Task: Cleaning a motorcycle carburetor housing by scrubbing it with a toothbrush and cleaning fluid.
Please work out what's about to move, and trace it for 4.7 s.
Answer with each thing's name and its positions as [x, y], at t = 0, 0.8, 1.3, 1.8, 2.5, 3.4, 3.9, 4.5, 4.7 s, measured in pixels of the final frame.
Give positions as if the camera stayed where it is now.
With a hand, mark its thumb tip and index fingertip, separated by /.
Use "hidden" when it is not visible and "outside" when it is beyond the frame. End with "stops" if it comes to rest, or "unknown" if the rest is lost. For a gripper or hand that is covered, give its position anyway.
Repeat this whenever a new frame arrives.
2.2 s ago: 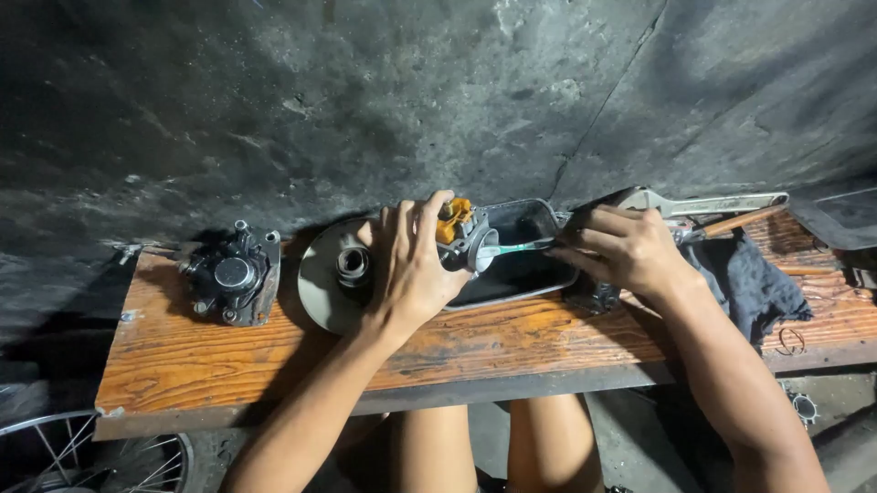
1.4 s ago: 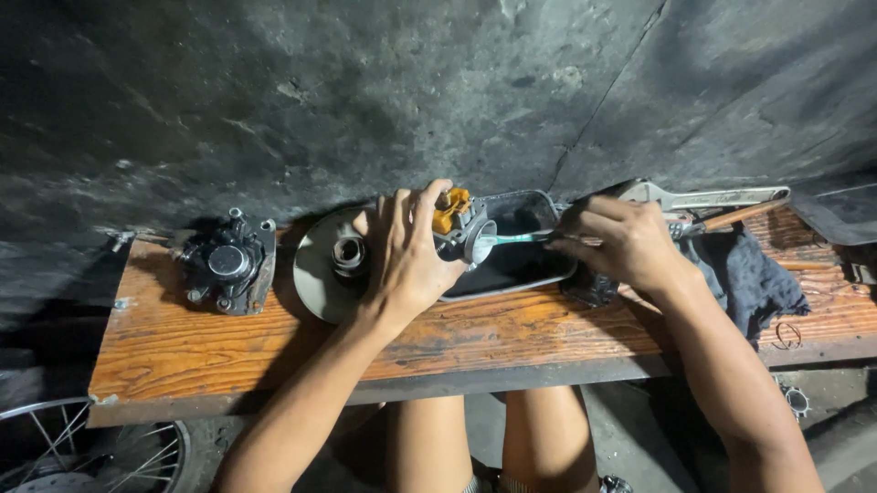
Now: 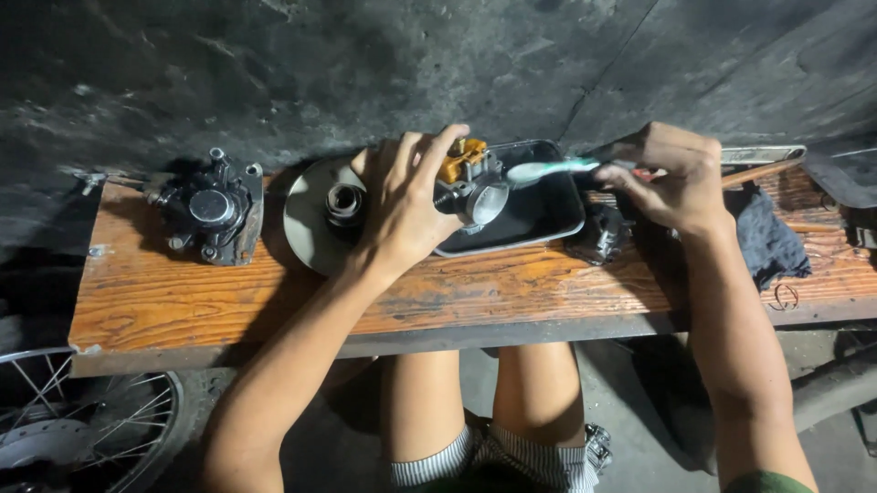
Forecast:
green and white toothbrush: [560, 167] [557, 167] [536, 165] [543, 166] [519, 183] [550, 173] [569, 147] [560, 161] [557, 163]
left hand: [481, 209]/[464, 132] [484, 206]/[474, 133] [493, 208]/[475, 133] [497, 208]/[477, 135] [499, 208]/[480, 137] [488, 207]/[472, 124] [471, 228]/[468, 125] stops
right hand: [595, 174]/[609, 161] [600, 160]/[604, 141] [570, 158]/[579, 135] [582, 162]/[594, 135] [553, 184]/[564, 155] [573, 162]/[601, 157] [603, 146]/[621, 125] [593, 158]/[609, 138] [588, 161]/[601, 139]

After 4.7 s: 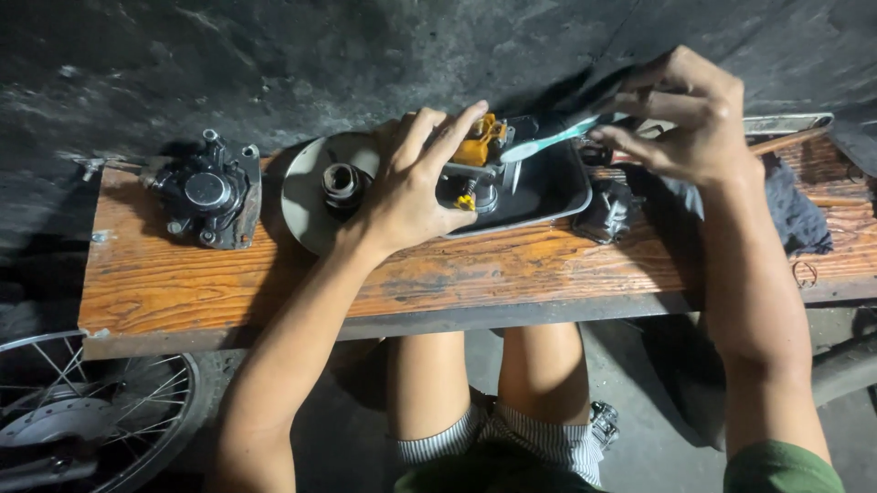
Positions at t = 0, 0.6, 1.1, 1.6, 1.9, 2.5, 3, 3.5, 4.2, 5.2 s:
green and white toothbrush: [562, 136] [540, 154] [522, 162] [537, 143] [545, 136] [559, 125] [567, 119] [560, 122] [561, 116] [544, 136]
left hand: [473, 206]/[478, 107] [475, 206]/[486, 114] [486, 209]/[486, 113] [485, 207]/[490, 116] [488, 206]/[495, 120] [465, 212]/[496, 124] [459, 209]/[497, 122] [435, 200]/[497, 134] [489, 205]/[492, 132] [491, 200]/[495, 130]
right hand: [594, 132]/[608, 108] [576, 148]/[593, 123] [562, 156]/[574, 147] [570, 148]/[600, 136] [583, 135]/[605, 122] [598, 116]/[614, 109] [605, 116]/[619, 104] [600, 120]/[617, 108] [592, 114]/[613, 100] [582, 136]/[597, 115]

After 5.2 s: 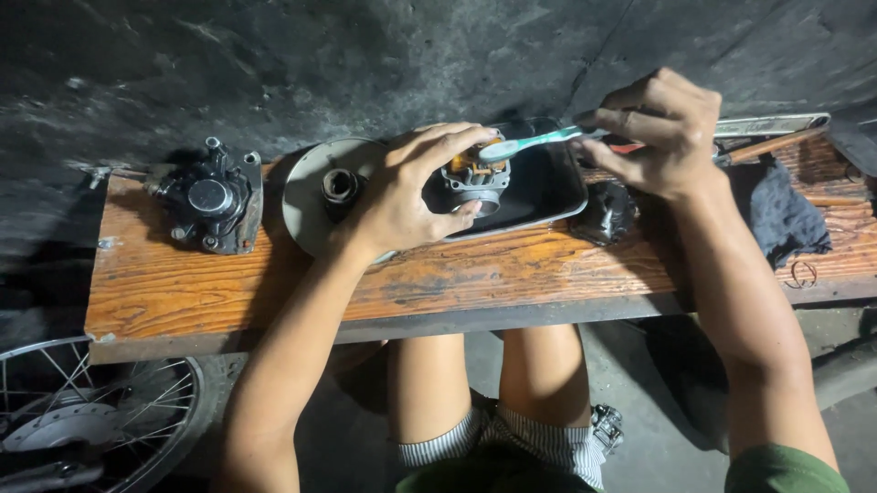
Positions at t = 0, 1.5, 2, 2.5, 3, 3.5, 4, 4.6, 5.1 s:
green and white toothbrush: [540, 140] [563, 153] [551, 168] [556, 170] [574, 163] [560, 162] [541, 176] [537, 175] [536, 171]
left hand: [488, 203]/[491, 134] [493, 208]/[490, 133] [491, 221]/[487, 133] stops
right hand: [578, 139]/[592, 119] [592, 146]/[615, 128] [583, 171]/[598, 142] [590, 177]/[594, 145] [608, 172]/[609, 139] [595, 163]/[616, 144] [574, 179]/[583, 152] [567, 175]/[589, 143] [571, 179]/[569, 150]

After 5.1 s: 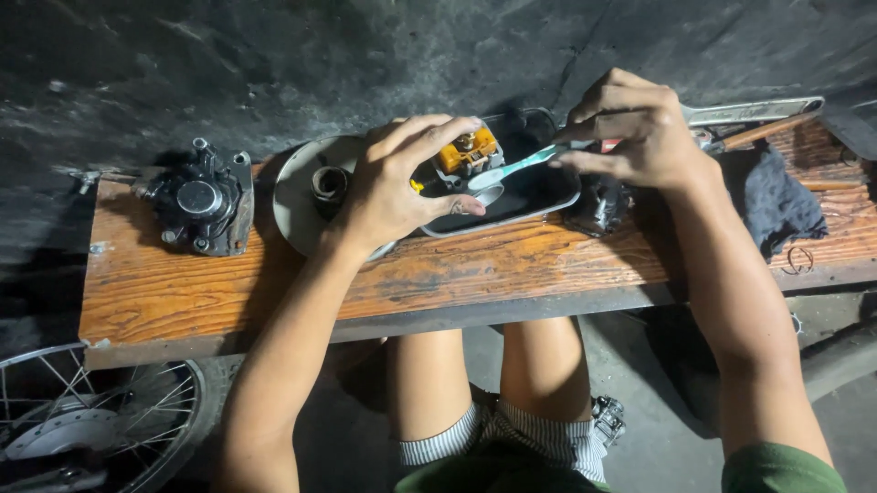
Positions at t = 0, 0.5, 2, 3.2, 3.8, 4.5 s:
metal carburetor with orange float: [467, 162] [468, 164] [462, 144] [491, 174] [473, 160] [473, 160]
green and white toothbrush: [525, 163] [552, 166] [582, 77] [537, 129] [571, 160] [533, 156]
left hand: [485, 210]/[474, 124] [484, 203]/[473, 128] [472, 183]/[411, 121] [474, 197]/[463, 146] [459, 189]/[445, 146] [457, 184]/[448, 146]
right hand: [560, 171]/[557, 142] [585, 165]/[578, 141] [560, 170]/[566, 113] [540, 161]/[543, 108] [612, 158]/[608, 132] [583, 156]/[596, 133]

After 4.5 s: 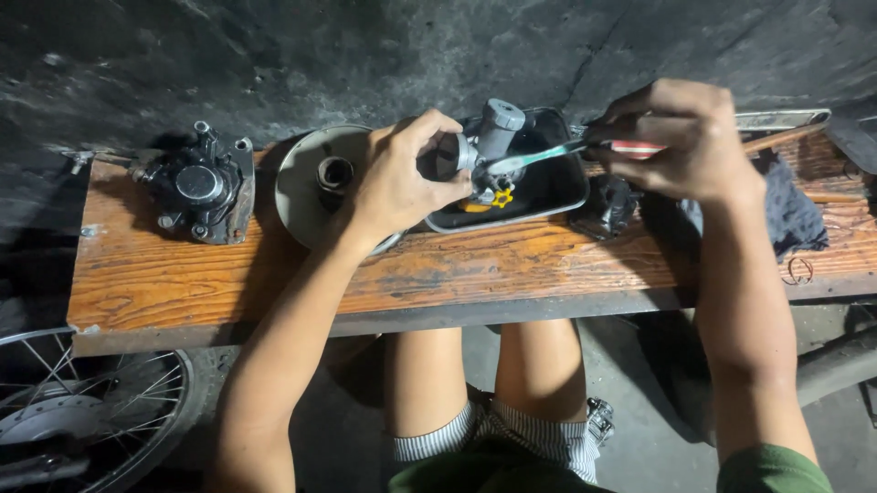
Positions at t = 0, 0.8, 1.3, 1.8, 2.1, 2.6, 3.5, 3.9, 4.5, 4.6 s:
green and white toothbrush: [545, 155] [556, 139] [543, 154] [514, 118] [529, 141] [529, 164] [523, 143] [538, 148] [516, 156] [513, 154]
left hand: [468, 180]/[460, 141] [468, 166]/[463, 132] [470, 171]/[465, 134] [467, 178]/[456, 141] [468, 183]/[455, 135] [475, 181]/[449, 143] [474, 181]/[450, 143] [472, 170]/[467, 119] [471, 166]/[475, 119] [470, 161]/[473, 115]
right hand: [596, 157]/[611, 135] [606, 116]/[661, 149] [593, 116]/[696, 144] [553, 113]/[552, 116] [572, 147]/[579, 139] [570, 179]/[574, 193] [564, 153]/[572, 156] [591, 137]/[588, 117] [570, 142]/[567, 137] [564, 147]/[564, 138]

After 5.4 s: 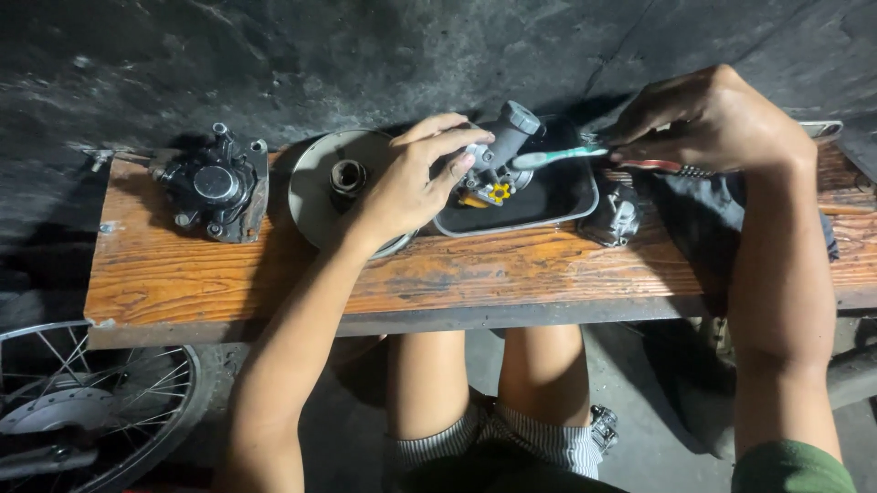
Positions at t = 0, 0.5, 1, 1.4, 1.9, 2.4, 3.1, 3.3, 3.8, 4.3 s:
metal carburetor with orange float: [493, 159] [493, 154] [489, 152] [492, 154] [492, 158] [495, 163] [490, 157] [481, 160] [483, 165] [476, 172]
green and white toothbrush: [567, 155] [550, 166] [565, 153] [554, 168] [550, 173] [569, 172] [555, 162] [551, 161] [553, 157] [546, 168]
left hand: [472, 156]/[490, 139] [501, 203]/[494, 140] [502, 194]/[491, 110] [501, 209]/[488, 109] [498, 218]/[493, 122] [492, 218]/[494, 125] [507, 222]/[483, 132] [492, 207]/[467, 137] [486, 195]/[454, 157] [488, 222]/[485, 121]
right hand: [623, 167]/[614, 142] [605, 162]/[593, 141] [618, 150]/[633, 140] [592, 155]/[595, 156] [595, 169]/[598, 147] [612, 170]/[609, 146] [595, 157]/[589, 136] [589, 161]/[590, 139] [595, 150]/[594, 132] [582, 163]/[581, 144]

